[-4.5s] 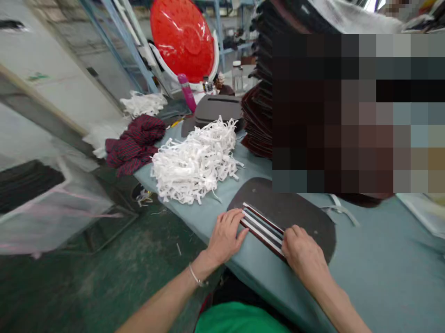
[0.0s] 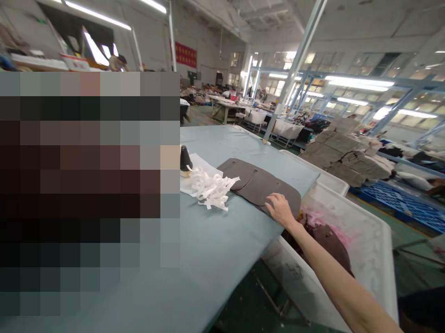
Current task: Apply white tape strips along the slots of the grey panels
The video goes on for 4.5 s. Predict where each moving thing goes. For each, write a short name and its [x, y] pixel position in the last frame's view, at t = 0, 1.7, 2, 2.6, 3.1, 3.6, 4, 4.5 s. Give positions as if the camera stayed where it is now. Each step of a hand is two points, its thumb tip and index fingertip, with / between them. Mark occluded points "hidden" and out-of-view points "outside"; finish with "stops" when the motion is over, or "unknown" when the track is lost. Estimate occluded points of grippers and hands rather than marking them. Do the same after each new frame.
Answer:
grey slotted panel: [273, 193] hidden [279, 127] outside outside outside outside outside
curled white tape scrap: [134, 236] [134, 236] [134, 236] [134, 236] [134, 236] [137, 241] [159, 210] [159, 210]

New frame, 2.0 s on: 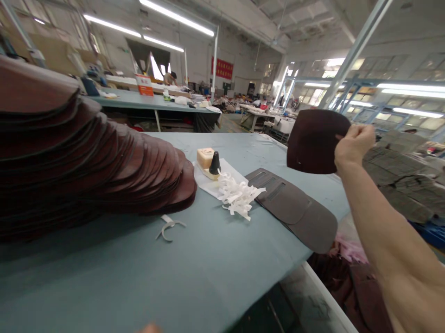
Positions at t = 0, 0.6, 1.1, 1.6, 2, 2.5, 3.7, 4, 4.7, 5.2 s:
grey slotted panel: [318, 142] outside outside outside outside outside outside outside outside outside
curled white tape scrap: [169, 226] [169, 226] [169, 226] [170, 231] [188, 207] stops
right hand: [358, 122]/[347, 125] outside [170, 254]/[181, 242] [172, 228]/[175, 230] [176, 258]/[183, 248] [163, 282]/[160, 278] [177, 294]/[186, 275] [173, 288]/[179, 275] [238, 196]/[242, 186] [234, 205]/[234, 195]

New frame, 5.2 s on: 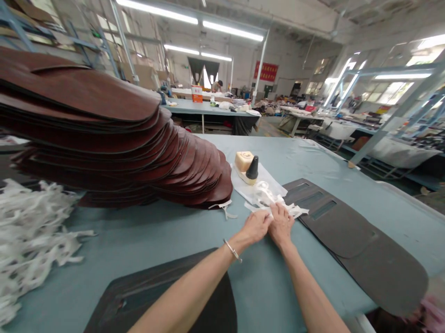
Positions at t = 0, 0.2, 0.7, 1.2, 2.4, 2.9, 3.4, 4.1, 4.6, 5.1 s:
grey slotted panel: [170, 301] [170, 301] [170, 301] [170, 301] [170, 301] [170, 301] [170, 301] [170, 301] [170, 301] outside
white tape strip: [268, 216] [256, 236] [178, 304] [164, 310] [176, 273] [176, 273] [173, 272] [167, 269] [177, 268] [166, 275]
left hand: [272, 221]/[274, 221] [247, 239]/[249, 248] [174, 306]/[173, 316] [113, 324]/[112, 331] [118, 289]/[114, 299] [110, 314]/[135, 283] [109, 318]/[141, 279] [134, 294]/[130, 273] [123, 286]/[131, 260] [123, 288]/[134, 265]
right hand: [271, 216]/[271, 205] [270, 216]/[271, 205] [190, 296]/[197, 307] [207, 299]/[218, 308] [213, 259]/[219, 268] [216, 259]/[219, 267] [217, 260]/[219, 260] [167, 264]/[177, 261] [139, 273]/[134, 270] [187, 282]/[180, 274]

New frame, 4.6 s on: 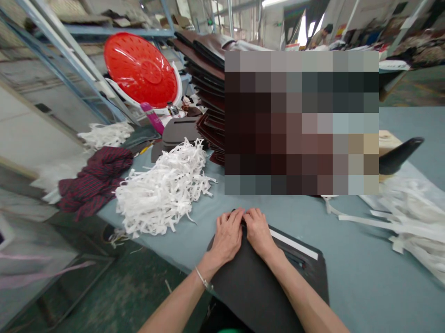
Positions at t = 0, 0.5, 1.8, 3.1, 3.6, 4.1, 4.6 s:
grey slotted panel: [268, 277] [264, 283] [260, 285] [261, 287] [263, 283] [262, 284] [258, 268]
white tape strip: [277, 235] [269, 235] [271, 238] [273, 241] [271, 238] [270, 239] [267, 236]
left hand: [239, 226]/[244, 211] [240, 227]/[245, 215] [279, 255]/[287, 244] [272, 249]/[280, 243] [240, 229]/[240, 216] [238, 227]/[237, 217] [223, 222]/[230, 218]
right hand: [246, 222]/[242, 218] [286, 252]/[278, 242] [310, 260]/[304, 262] [313, 264]/[308, 267] [281, 249]/[280, 253] [279, 249]/[278, 245] [270, 239]/[269, 240]

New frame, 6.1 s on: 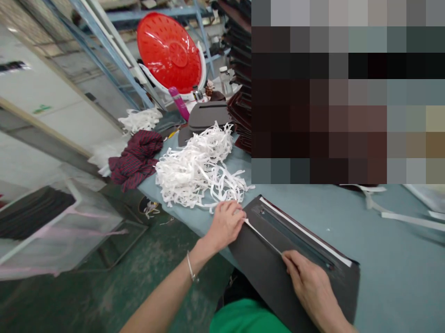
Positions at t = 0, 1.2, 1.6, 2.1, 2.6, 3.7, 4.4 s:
white tape strip: [264, 238] [305, 253] [299, 249] [295, 257] [297, 248] stops
left hand: [241, 219]/[245, 214] [288, 249]/[292, 252] [270, 232]/[268, 236] [266, 224]/[265, 229] [262, 222]/[260, 226] [262, 225]/[265, 225] [288, 262]/[288, 236]
right hand: [286, 261]/[283, 263] [339, 267]/[328, 264] [342, 270]/[335, 271] [331, 293]/[328, 296] [341, 276]/[341, 282] [348, 273]/[349, 286] [350, 277]/[348, 279]

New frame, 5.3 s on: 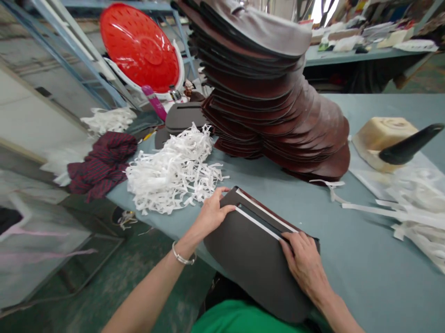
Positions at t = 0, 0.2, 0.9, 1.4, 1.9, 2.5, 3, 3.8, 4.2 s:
white tape strip: [259, 225] [261, 225] [267, 232] [262, 228] [266, 232] stops
left hand: [234, 208]/[230, 193] [234, 214]/[233, 205] [236, 220]/[243, 211] [237, 221]/[246, 213] [238, 222]/[246, 214] [237, 221]/[246, 214] [258, 241]/[259, 222] [242, 230]/[245, 219] [243, 229]/[247, 221]
right hand: [281, 243]/[280, 238] [278, 239]/[278, 238] [246, 219]/[242, 214] [263, 233]/[257, 227] [249, 223]/[245, 219] [299, 266]/[290, 253] [272, 242]/[265, 231] [249, 224]/[243, 213] [252, 227]/[248, 220]

